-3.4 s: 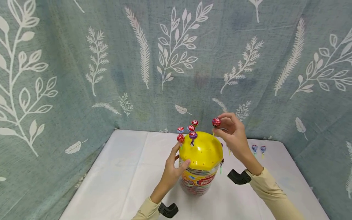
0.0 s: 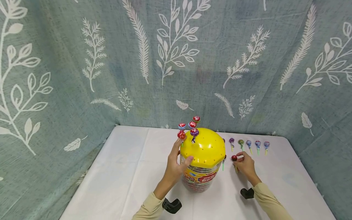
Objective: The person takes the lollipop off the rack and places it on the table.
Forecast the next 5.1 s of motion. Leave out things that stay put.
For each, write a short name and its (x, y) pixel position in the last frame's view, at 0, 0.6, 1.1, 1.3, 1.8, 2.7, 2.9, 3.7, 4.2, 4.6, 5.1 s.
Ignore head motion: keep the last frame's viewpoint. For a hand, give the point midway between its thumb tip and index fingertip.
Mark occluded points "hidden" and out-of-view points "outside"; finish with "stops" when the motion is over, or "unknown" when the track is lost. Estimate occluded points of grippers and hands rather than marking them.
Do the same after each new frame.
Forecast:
green lollipop: (196, 120) (196, 120) (196, 120) (196, 120) (196, 120) (196, 120) (196, 120) (199, 115) (209, 115) (217, 117) (229, 119)
right hand: (228, 159) (229, 153) (228, 140) (227, 135) (225, 128) (197, 121) (191, 121) (190, 117) (200, 117) (209, 119) (220, 120)

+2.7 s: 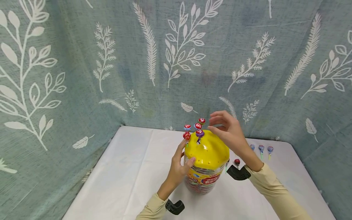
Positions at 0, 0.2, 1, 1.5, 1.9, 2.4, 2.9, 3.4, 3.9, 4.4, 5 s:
green lollipop: (202, 122) (202, 122) (205, 117) (215, 117) (223, 119) (234, 121) (242, 126) (249, 132) (253, 139) (255, 145) (254, 150)
right hand: (203, 122) (197, 122) (196, 118) (206, 118) (215, 121) (226, 122) (233, 127) (240, 133) (244, 138) (245, 144) (245, 150)

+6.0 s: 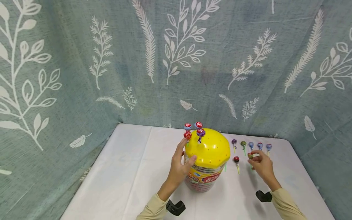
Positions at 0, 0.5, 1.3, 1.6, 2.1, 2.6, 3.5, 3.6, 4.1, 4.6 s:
green lollipop: (250, 156) (249, 159) (248, 162) stops
right hand: (242, 156) (241, 159) (241, 162) (242, 159) (239, 147) (235, 138) (213, 133) (209, 133) (196, 135) (194, 134)

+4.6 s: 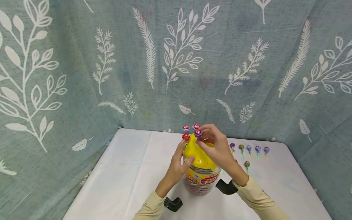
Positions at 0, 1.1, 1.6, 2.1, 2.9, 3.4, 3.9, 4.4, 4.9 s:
purple lollipop: (198, 134) (216, 126) (229, 125) (238, 128) (251, 139) (258, 147) (261, 156) (260, 163) (257, 165)
right hand: (192, 135) (208, 128) (222, 127) (231, 130) (244, 140) (250, 148) (253, 155) (252, 163) (250, 166)

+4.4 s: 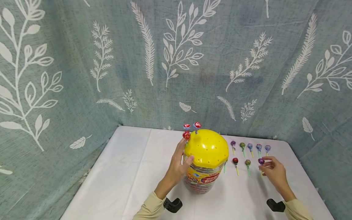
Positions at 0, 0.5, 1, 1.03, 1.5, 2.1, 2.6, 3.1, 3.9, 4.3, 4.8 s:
right hand: (253, 161) (251, 165) (250, 165) (251, 165) (252, 164) (252, 163) (252, 148) (241, 136) (218, 129) (200, 129) (190, 128)

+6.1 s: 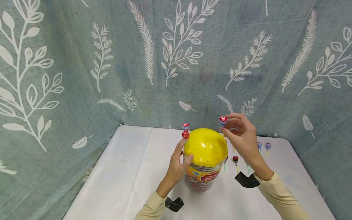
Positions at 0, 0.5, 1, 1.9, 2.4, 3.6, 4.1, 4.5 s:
blue lollipop with red top: (223, 121) (238, 125) (252, 133) (266, 146) (268, 153) (262, 163) stops
right hand: (217, 123) (232, 128) (246, 135) (259, 147) (261, 153) (257, 164) (260, 162) (261, 153)

